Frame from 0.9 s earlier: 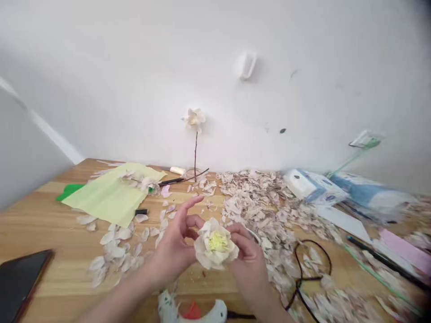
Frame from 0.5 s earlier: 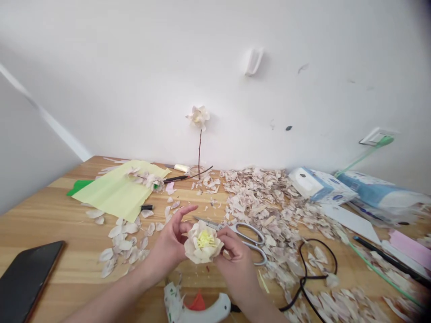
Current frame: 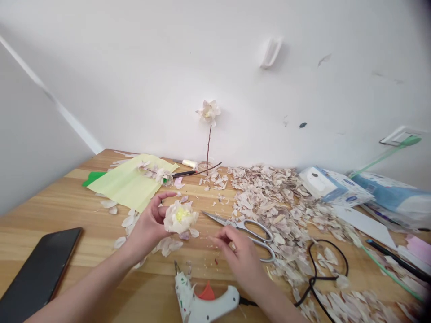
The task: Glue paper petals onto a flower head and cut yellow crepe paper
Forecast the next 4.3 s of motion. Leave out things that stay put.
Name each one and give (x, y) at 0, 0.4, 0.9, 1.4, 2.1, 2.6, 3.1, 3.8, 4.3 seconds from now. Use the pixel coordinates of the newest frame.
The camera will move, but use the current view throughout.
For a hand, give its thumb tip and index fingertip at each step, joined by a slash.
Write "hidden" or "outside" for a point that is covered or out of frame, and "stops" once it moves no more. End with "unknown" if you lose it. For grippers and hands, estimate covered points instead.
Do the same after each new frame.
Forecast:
cream paper flower head with yellow center: (181, 217) (211, 244) (206, 255) (200, 257) stops
white hot glue gun with red trigger: (197, 303) (197, 303) (197, 303) (197, 303) (197, 308) (203, 305) (229, 277) (267, 238) (256, 234)
pale paper petal: hidden hidden hidden hidden hidden hidden (155, 212) (184, 209) (223, 246)
left hand: (187, 230)/(175, 195) (200, 242)/(210, 219) (200, 241)/(215, 228) (185, 229)/(211, 221) (149, 207)/(164, 205) (153, 207)/(166, 211) (157, 203)/(164, 206) (177, 209)/(178, 214) (210, 246)/(214, 249)
right hand: (216, 238)/(217, 246) (245, 221)/(241, 227) (246, 230)/(243, 228) (248, 233)/(245, 227) (232, 304)/(211, 290) (227, 309)/(212, 299) unknown

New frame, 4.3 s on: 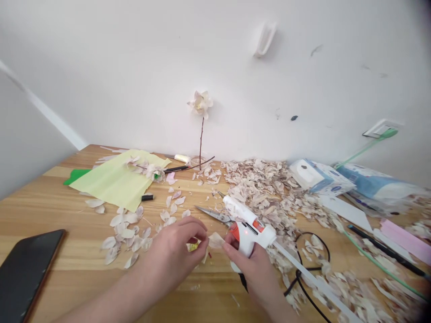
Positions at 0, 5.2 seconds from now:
pale paper petal: (215, 240) (189, 211)
left hand: (202, 242)/(207, 244) (185, 212)/(193, 206)

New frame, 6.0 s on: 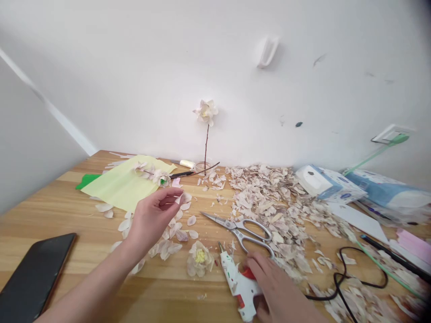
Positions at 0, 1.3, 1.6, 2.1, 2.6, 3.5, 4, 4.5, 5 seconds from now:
cream paper flower head with yellow center: (200, 259) (210, 249) (210, 254) (203, 239) (202, 226) (226, 270) (211, 288) (210, 291) (209, 286)
pale paper petal: (182, 198) (196, 218) (200, 225) (197, 217) (192, 208) (197, 216) (209, 263) (209, 262) (207, 257)
left hand: (183, 201)/(183, 193) (199, 218)/(199, 213) (201, 228)/(202, 223) (201, 219)/(206, 218) (198, 211)/(203, 208) (199, 213)/(196, 208) (203, 253)/(228, 256) (205, 255)/(225, 253) (199, 253)/(223, 248)
right hand: (268, 299)/(244, 269) (223, 237)/(223, 234) (221, 239)/(222, 235) (223, 227)/(231, 216) (211, 242)/(209, 239) (226, 249)/(224, 254) (234, 268)/(215, 275) (229, 265)/(221, 280) (219, 263)/(218, 275)

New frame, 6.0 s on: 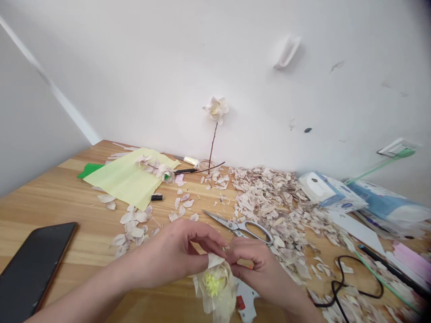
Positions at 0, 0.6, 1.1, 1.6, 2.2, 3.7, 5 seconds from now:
cream paper flower head with yellow center: (215, 287) (216, 278) (216, 267) (218, 258) (226, 250) (202, 225) (185, 271)
pale paper petal: (215, 260) (219, 253) (221, 243) hidden hidden hidden hidden
left hand: (206, 262)/(234, 255) (211, 253)/(233, 244) (218, 244)/(226, 235) (221, 224)/(222, 216) (212, 209)/(216, 206) (198, 229)/(197, 190) (178, 245)/(196, 242)
right hand: (223, 265)/(223, 276) (225, 260)/(222, 267) (224, 257)/(219, 256) (221, 256)/(223, 257) (223, 250)/(220, 246) (235, 238)/(229, 236) (252, 254)/(243, 253)

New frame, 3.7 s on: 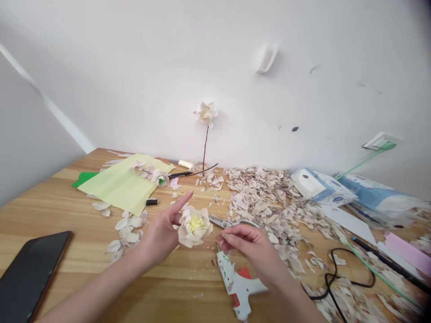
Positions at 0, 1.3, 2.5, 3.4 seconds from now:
cream paper flower head with yellow center: (195, 226) (180, 272) stops
pinkish paper petal: hidden hidden (179, 236) (185, 229)
left hand: (191, 230)/(190, 192) (173, 247)/(190, 243) (144, 195)/(130, 215) (164, 211)/(163, 200)
right hand: (225, 236)/(221, 235) (244, 251)/(236, 252) (204, 229)/(208, 241) (190, 227)/(184, 223)

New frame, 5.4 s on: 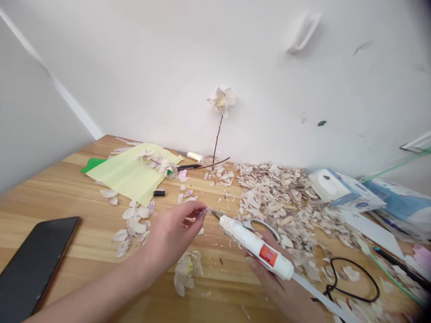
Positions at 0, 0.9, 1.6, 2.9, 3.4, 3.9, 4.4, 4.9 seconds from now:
white hot glue gun with red trigger: (256, 246) (257, 245) (258, 244) (260, 244) (259, 246) (254, 247) (238, 268) (237, 272)
pinkish paper petal: (203, 214) (205, 213) (206, 213) (207, 212) (208, 211) (207, 211) (197, 195) (195, 199)
left hand: (206, 214)/(208, 213) (207, 217)/(210, 214) (207, 216)/(210, 213) (206, 216)/(209, 213) (206, 214)/(209, 211) (206, 213)/(209, 210) (198, 195)/(195, 192) (192, 195)/(191, 195)
right hand: (248, 252)/(249, 255) (250, 250)/(249, 252) (252, 249)/(250, 249) (255, 251)/(250, 251) (251, 250)/(250, 252) (248, 251)/(248, 247) (260, 283)/(238, 258) (259, 288)/(240, 257)

